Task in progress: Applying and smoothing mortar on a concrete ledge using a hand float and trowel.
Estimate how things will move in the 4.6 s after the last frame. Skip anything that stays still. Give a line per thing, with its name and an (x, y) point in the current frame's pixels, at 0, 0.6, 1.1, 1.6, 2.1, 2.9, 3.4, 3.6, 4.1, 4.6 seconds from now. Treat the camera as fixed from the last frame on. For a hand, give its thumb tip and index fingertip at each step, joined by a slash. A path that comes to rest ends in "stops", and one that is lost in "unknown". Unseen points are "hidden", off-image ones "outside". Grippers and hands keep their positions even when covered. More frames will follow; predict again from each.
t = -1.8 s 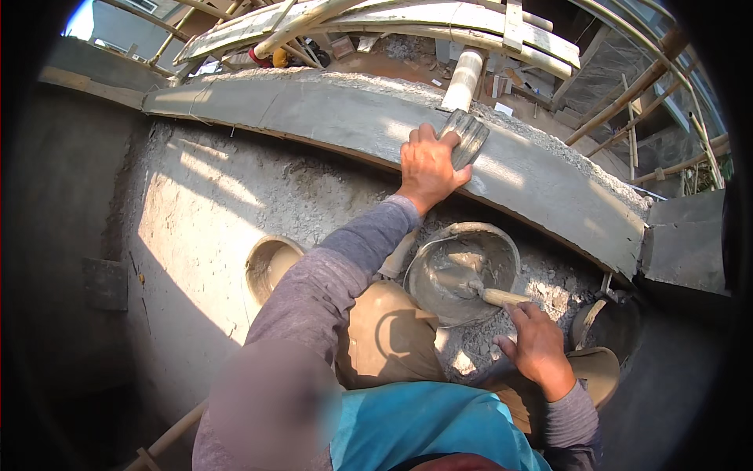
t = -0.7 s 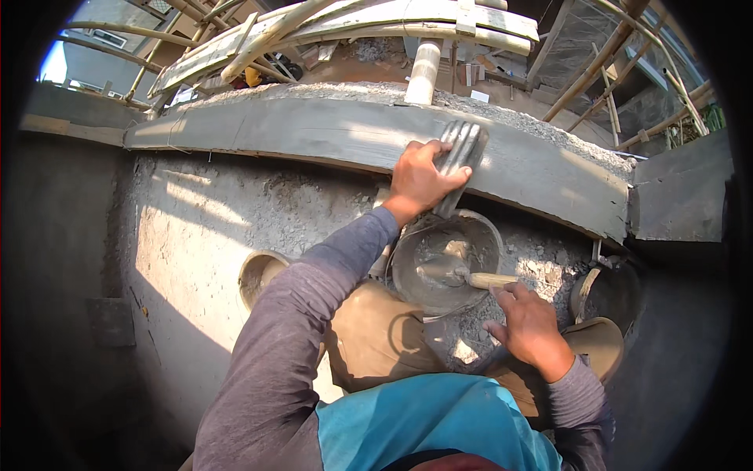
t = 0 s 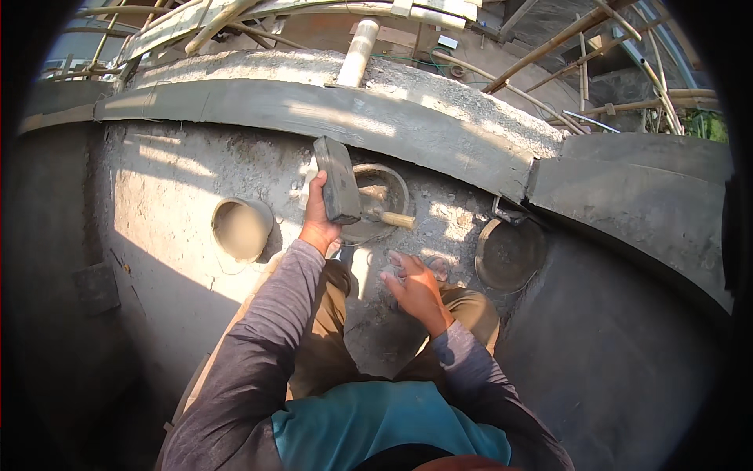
dark ribbed hand float: (337, 180) (318, 384) (281, 470) (215, 444) (135, 390) (98, 363) (45, 267) (42, 245) (76, 217) (197, 277)
left hand: (318, 172)/(337, 171) (291, 387)/(321, 370) outside/(268, 458) (208, 456)/(203, 436) (130, 397)/(129, 379) (89, 364)/(94, 348) (57, 278)/(47, 270) (50, 256)/(41, 248) (51, 192)/(49, 183) (105, 145)/(106, 139)
right hand: (380, 283)/(385, 260) (483, 357)/(481, 343) (412, 407)/(398, 395) (232, 457)/(212, 441) (230, 443)/(228, 427) (245, 344)/(262, 348) (44, 274)/(31, 248) (45, 254)/(35, 227) (75, 245)/(72, 219) (184, 274)/(213, 292)

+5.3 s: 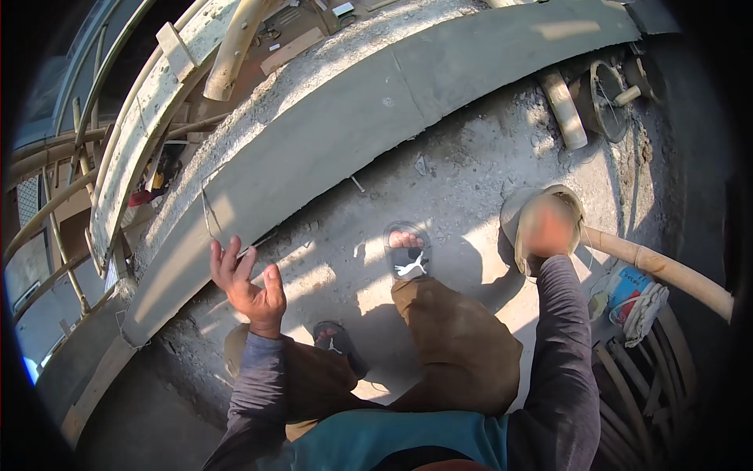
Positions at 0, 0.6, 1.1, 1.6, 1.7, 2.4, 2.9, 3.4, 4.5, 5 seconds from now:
dark ribbed hand float: (577, 271) (572, 239) (479, 189) (469, 104) (451, 84) (430, 65) (475, 70) (490, 49) (361, 109) (392, 139)
left hand: (269, 258)/(250, 244) (316, 263)/(309, 262) (243, 238)/(224, 234) (209, 240)/(195, 237) (208, 244)/(195, 240) (199, 251)/(188, 249) (198, 253)/(189, 250) stops
right hand: (527, 236)/(544, 201) (564, 247)/(598, 213) (482, 205)/(492, 159) (464, 119)/(489, 68) (446, 98)/(467, 52) (423, 74)/(443, 38) (465, 78)/(489, 45) (480, 64)/(504, 35) (357, 129)/(376, 83) (388, 163)/(406, 122)

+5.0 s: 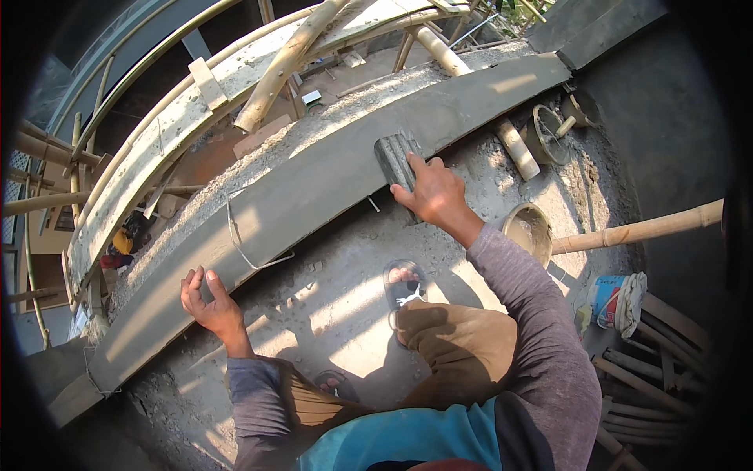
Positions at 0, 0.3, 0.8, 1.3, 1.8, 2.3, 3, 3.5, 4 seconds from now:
dark ribbed hand float: (401, 167) (412, 147) (459, 112) (405, 159) (398, 122) (394, 132) (370, 151) (405, 126) (339, 146)
right hand: (399, 187)/(411, 154) (414, 169)/(426, 136) (449, 123)/(465, 104) (406, 180)/(416, 147) (393, 130)/(410, 104) (386, 144)/(403, 115) (361, 164)/(381, 133) (393, 132)/(414, 108) (333, 172)/(335, 135)

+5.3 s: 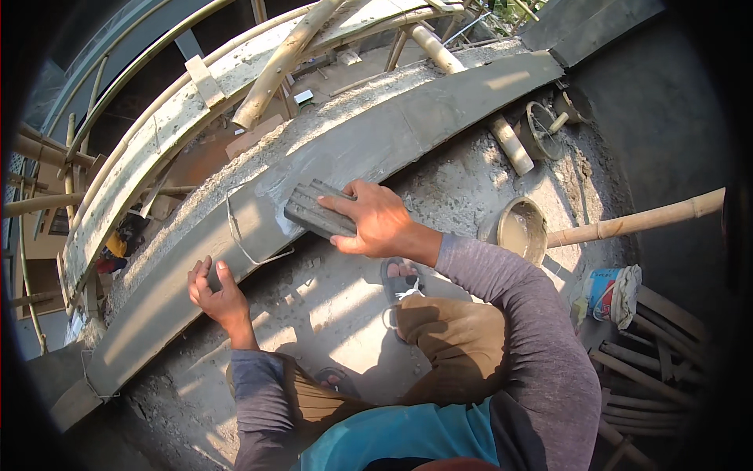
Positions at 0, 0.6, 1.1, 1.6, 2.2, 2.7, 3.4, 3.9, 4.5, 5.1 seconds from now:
dark ribbed hand float: (322, 212) (449, 114) (441, 105) (492, 103) (433, 118) (466, 113) (328, 177) (337, 174) (309, 186) (390, 149)
left hand: (220, 262)/(207, 258) (216, 263)/(203, 259) (216, 257)/(206, 254) (204, 268)/(191, 265) (219, 254)/(205, 251) (205, 268)/(193, 265) (212, 257)/(198, 255) (147, 345)/(166, 342) (152, 350)/(172, 334) (150, 348)/(169, 334)
right hand: (345, 225)/(336, 186) (443, 125)/(454, 102) (439, 115)/(450, 92) (481, 106)/(501, 92) (426, 130)/(437, 102) (457, 117)/(476, 99) (328, 189)/(335, 150) (329, 187)/(341, 150) (316, 201)/(318, 163) (373, 167)/(390, 136)

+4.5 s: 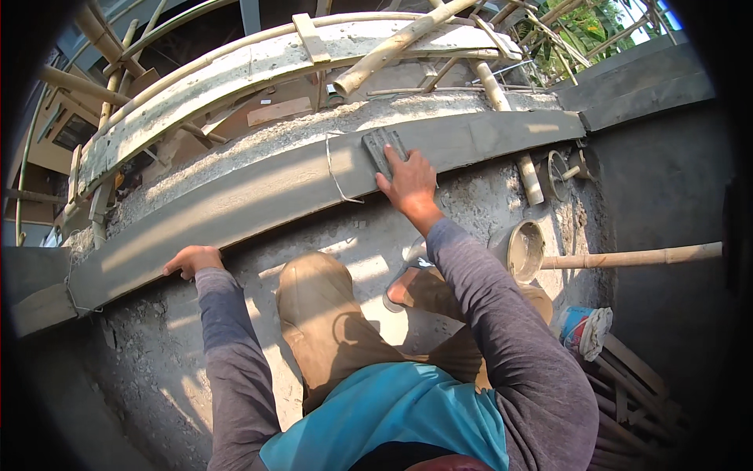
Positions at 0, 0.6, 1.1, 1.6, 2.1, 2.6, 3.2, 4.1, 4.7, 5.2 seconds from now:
dark ribbed hand float: (386, 157) (452, 151) (354, 169) (421, 216) (493, 178) (479, 190) (406, 177) (424, 178) (465, 153) (442, 205)
left hand: (164, 269)/(186, 261) (162, 267)/(182, 261) (162, 270)/(181, 257) (161, 267)/(184, 258) (270, 240)/(237, 224) (336, 225)/(312, 202) (338, 233)/(307, 203) (345, 225)/(315, 197) (338, 227)/(311, 200) (335, 226)/(314, 201)
right hand: (388, 170)/(399, 142) (436, 159)/(453, 142) (362, 184)/(376, 153) (433, 229)/(431, 195) (496, 177)/(496, 166) (487, 191)/(483, 174) (417, 189)/(419, 159) (427, 199)/(437, 163) (451, 164)/(486, 139) (431, 227)/(462, 190)

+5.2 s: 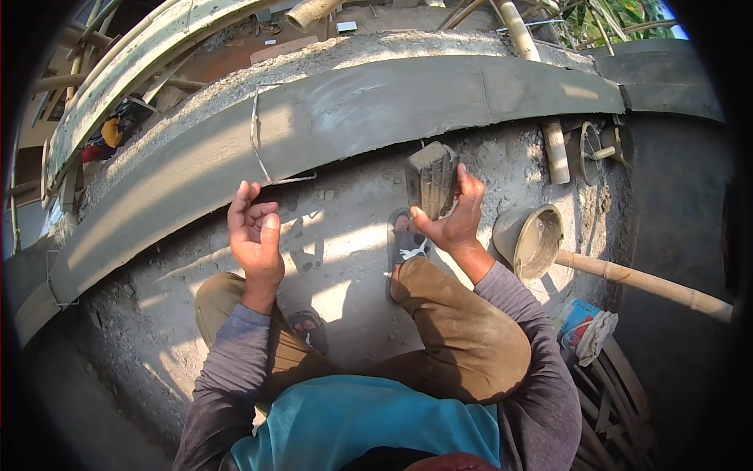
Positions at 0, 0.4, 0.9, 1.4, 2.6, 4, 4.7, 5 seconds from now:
dark ribbed hand float: (432, 180) (397, 170) (426, 172) (393, 184) (497, 122) (400, 118) (482, 137) (460, 141)
right hand: (415, 208)/(462, 162) (376, 193)/(427, 145) (415, 185)/(448, 150) (395, 201)/(420, 152) (488, 132)/(505, 103) (399, 146)/(413, 107) (475, 147)/(500, 125) (454, 154)/(479, 123)

